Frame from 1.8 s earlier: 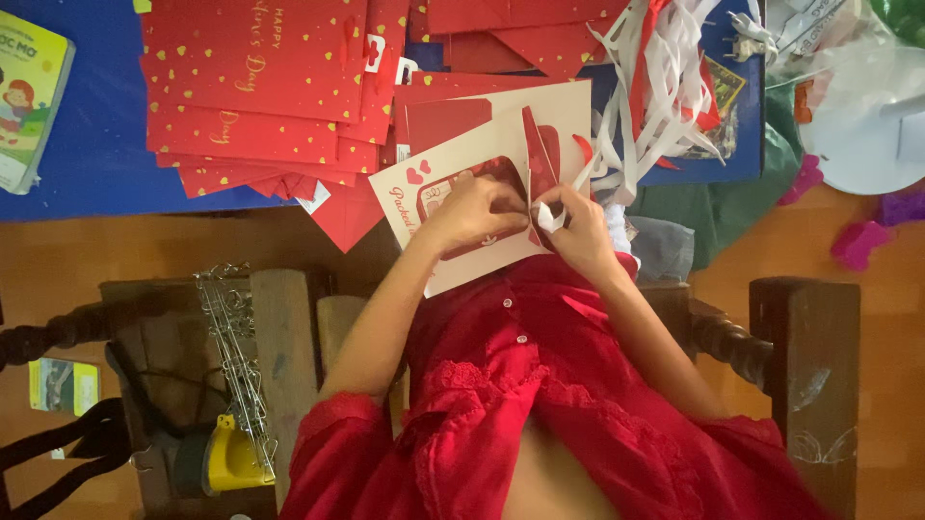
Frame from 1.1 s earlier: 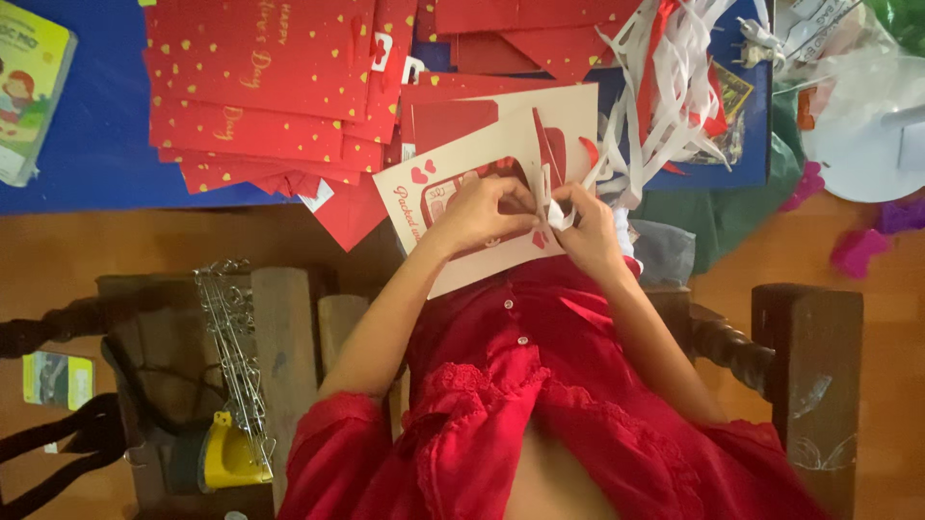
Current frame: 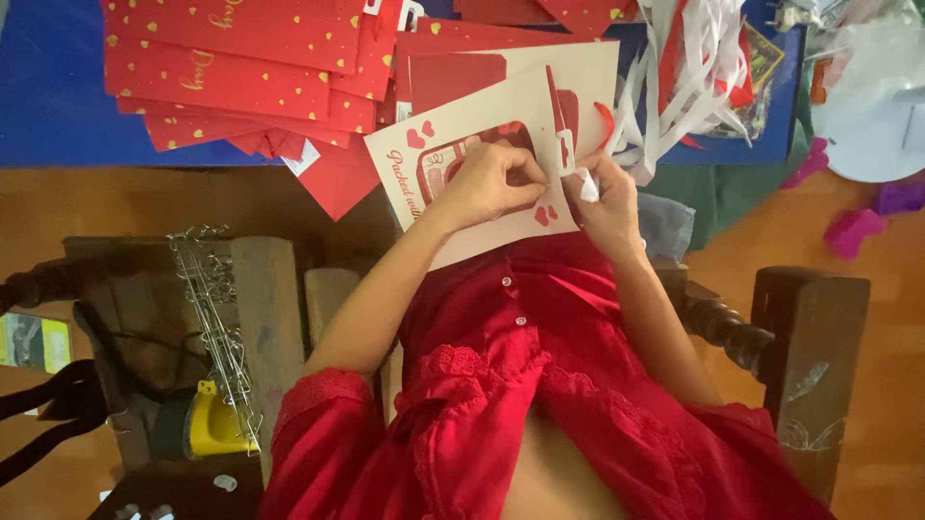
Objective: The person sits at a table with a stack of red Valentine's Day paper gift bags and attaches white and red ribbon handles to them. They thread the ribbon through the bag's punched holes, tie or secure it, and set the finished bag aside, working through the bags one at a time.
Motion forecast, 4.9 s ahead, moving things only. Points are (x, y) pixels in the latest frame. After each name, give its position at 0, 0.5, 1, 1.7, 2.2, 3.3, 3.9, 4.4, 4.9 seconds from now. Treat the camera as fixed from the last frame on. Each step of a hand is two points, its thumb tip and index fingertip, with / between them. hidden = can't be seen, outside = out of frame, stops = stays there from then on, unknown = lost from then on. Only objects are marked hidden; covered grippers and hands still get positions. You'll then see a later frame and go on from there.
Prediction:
cream and red Packed with Love gift bag: (468, 170) (466, 168) (470, 171) (469, 173) (449, 175) outside stops
white ribbon handle: (587, 185) (578, 202) (693, 41) hidden hidden hidden hidden hidden hidden
cream and red Packed with Love gift bag: (513, 64) (513, 64) (513, 64) (513, 64) (513, 64) (504, 132) (486, 144) (485, 155) (483, 160)
red ribbon handle: (606, 121) (606, 121) (606, 121) (606, 121) (606, 121) (595, 118) (541, 171) (531, 187) (517, 170)
left hand: (538, 194)/(533, 193) (568, 192)/(536, 168) (551, 200)/(537, 175) (524, 180)/(535, 168) (514, 154)/(524, 151) (536, 167)/(540, 165) (543, 147)/(535, 152) (537, 164)/(531, 167) (504, 137)/(494, 147)
right hand: (567, 175)/(574, 182) (567, 195)/(575, 180) (687, 68)/(706, 16) (551, 199)/(574, 196) (538, 198)/(546, 182) (591, 134)/(602, 128) (572, 146)/(570, 134) (557, 163)/(552, 150) (555, 149)/(551, 153)

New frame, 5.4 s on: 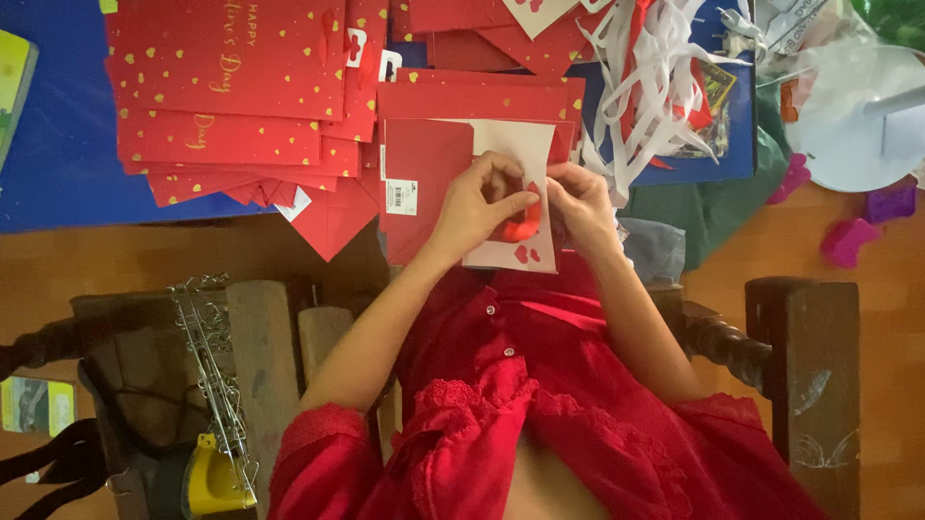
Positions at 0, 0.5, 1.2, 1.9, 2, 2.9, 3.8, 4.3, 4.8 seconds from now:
red ribbon handle: (523, 220) (492, 196) (511, 238) (509, 236) (509, 237) (506, 243) (473, 159) (472, 158) (540, 214)
left hand: (530, 198)/(517, 179) (473, 152)/(482, 153) (535, 188)/(526, 183) (530, 183)/(524, 178) (526, 180)/(519, 176) (522, 179)/(520, 175) (542, 224)/(526, 200) (518, 200)/(506, 179) (512, 200)/(501, 184)
right hand: (545, 179)/(536, 182) (542, 179)/(537, 174) (554, 177)/(552, 172) (548, 177)/(549, 167) (545, 179)/(546, 172) (549, 180)/(547, 171) (554, 194)/(546, 179) (530, 225)/(531, 212) (557, 206)/(556, 195)

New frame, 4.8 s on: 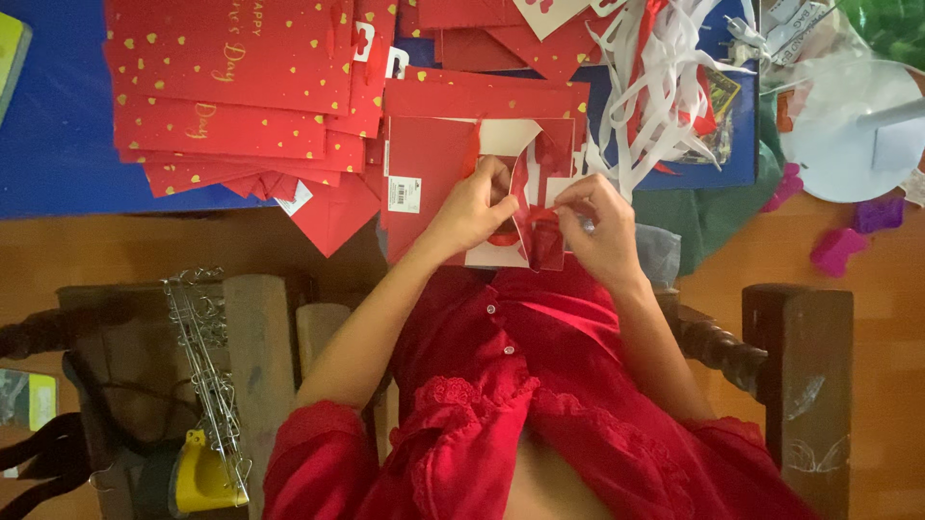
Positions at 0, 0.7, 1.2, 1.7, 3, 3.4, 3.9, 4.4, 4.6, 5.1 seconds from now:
red ribbon handle: (541, 215) (542, 219) (545, 218) (541, 216) (537, 217) (541, 221) (543, 220) (560, 220) (566, 222) (568, 220)
left hand: (513, 201)/(502, 185) (513, 200)/(499, 187) (515, 200)/(503, 186) (512, 201)/(499, 190) (533, 238)/(524, 230) (527, 218)/(520, 221) (521, 232)/(517, 227) (531, 218)/(522, 219) stops
right hand: (558, 208)/(558, 196) (543, 228)/(544, 206) (559, 199)/(564, 188) (558, 199)/(562, 186) (546, 219)/(544, 210) (547, 225)/(541, 213) (550, 224)/(541, 215) (554, 223)/(549, 209) (556, 224)/(552, 209) (560, 223)/(558, 212)

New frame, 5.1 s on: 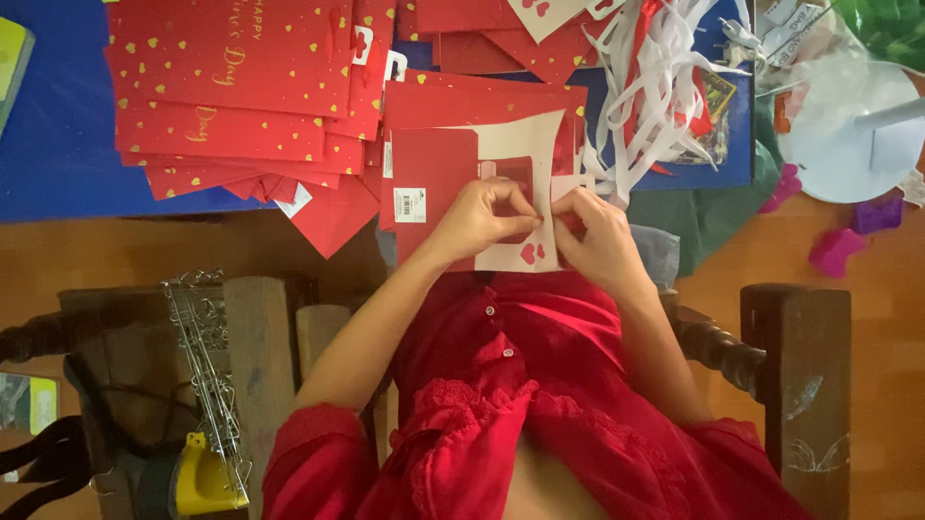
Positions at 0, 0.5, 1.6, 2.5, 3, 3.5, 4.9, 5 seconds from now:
cream and red Packed with Love gift bag: (476, 196) (479, 195) (475, 199) (465, 207) (467, 223) (468, 209) (469, 167) (444, 160)
red ribbon handle: (567, 221) (561, 213) (553, 219) hidden hidden (646, 80) stops
left hand: (535, 222)/(526, 224) (535, 217)/(524, 219) (541, 221)/(522, 211) (496, 217)/(485, 205) (500, 240)/(492, 225) (495, 224)/(484, 216) (419, 204)/(417, 178) (428, 184)/(437, 163)

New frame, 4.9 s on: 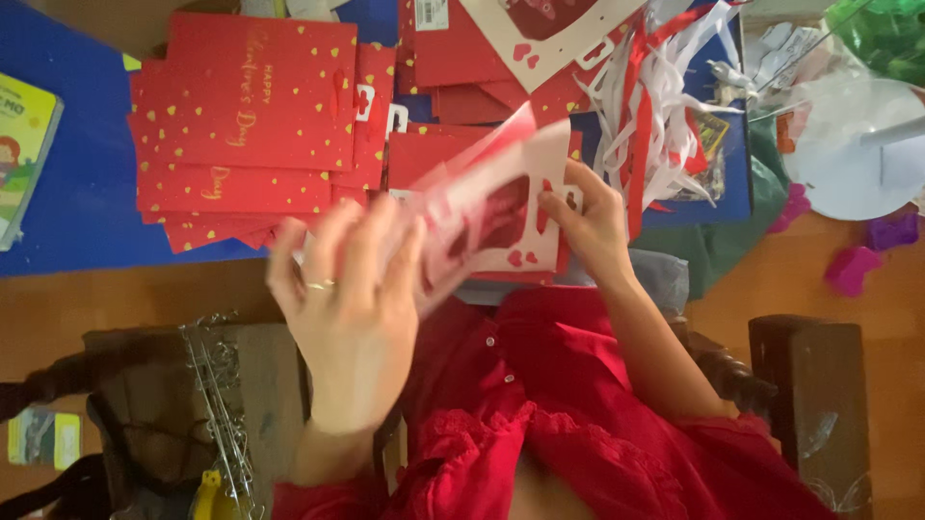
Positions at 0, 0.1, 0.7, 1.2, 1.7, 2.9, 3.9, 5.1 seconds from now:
cream and red Packed with Love gift bag: (470, 209) (446, 203) (447, 207) (445, 210) (469, 214) (454, 203) stops
red ribbon handle: (543, 207) (543, 207) (543, 207) (497, 202) (501, 204) (486, 218) (494, 181) (483, 190)
left hand: (420, 255)/(416, 232) (429, 233)/(437, 214) (510, 197)/(505, 194) (489, 208)/(488, 208) (470, 201)/(468, 204) (479, 186)/(476, 187) (504, 191)/(506, 164) (491, 177)/(485, 175)
right hand: (543, 200)/(546, 167) (537, 197)/(539, 164) (537, 192)/(511, 180) (507, 198)/(506, 186) (524, 224)/(517, 202) (529, 197)/(526, 181) (534, 198)/(527, 188) (531, 183)/(523, 180)

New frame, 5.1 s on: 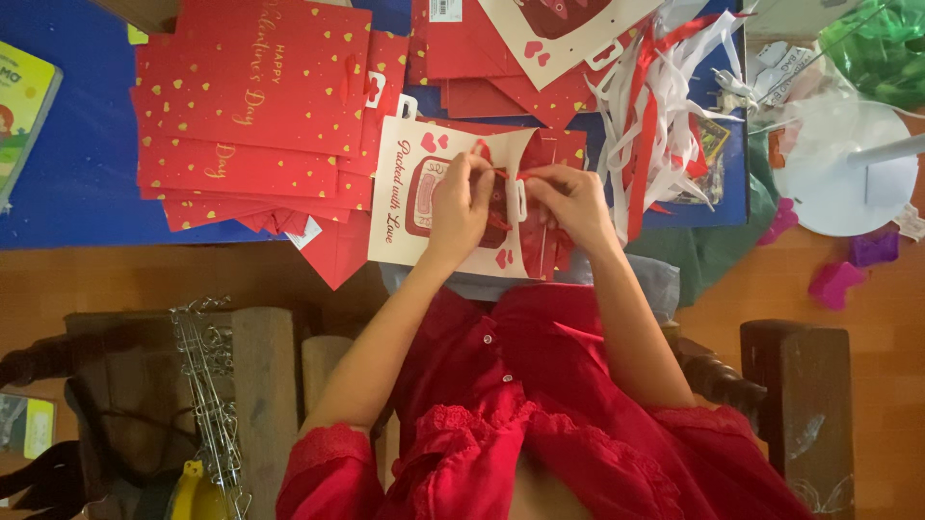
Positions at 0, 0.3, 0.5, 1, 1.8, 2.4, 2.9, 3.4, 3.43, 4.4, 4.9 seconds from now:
red ribbon handle: (491, 181) (489, 159) (486, 164) (494, 188) (504, 195) (507, 205) (506, 203) (505, 201) (505, 201) (511, 216) (524, 237)
left hand: (494, 174)/(487, 172) (511, 186)/(502, 157) (514, 187)/(510, 177) (503, 177)/(496, 162) (520, 186)/(516, 172) (504, 172)/(498, 168) (513, 177)/(514, 166) (514, 181)/(515, 164) (514, 181)/(515, 166) (525, 226)/(508, 213) (517, 219)/(506, 215)
right hand: (532, 183)/(524, 180) (535, 180)/(527, 177) (534, 179)/(528, 175) (537, 185)/(529, 177) (538, 170)/(534, 172) (528, 174)/(527, 171) (534, 175)/(530, 171) (533, 174)/(530, 174) (532, 174)/(530, 174) (542, 194)/(537, 182) (532, 224)/(530, 216)

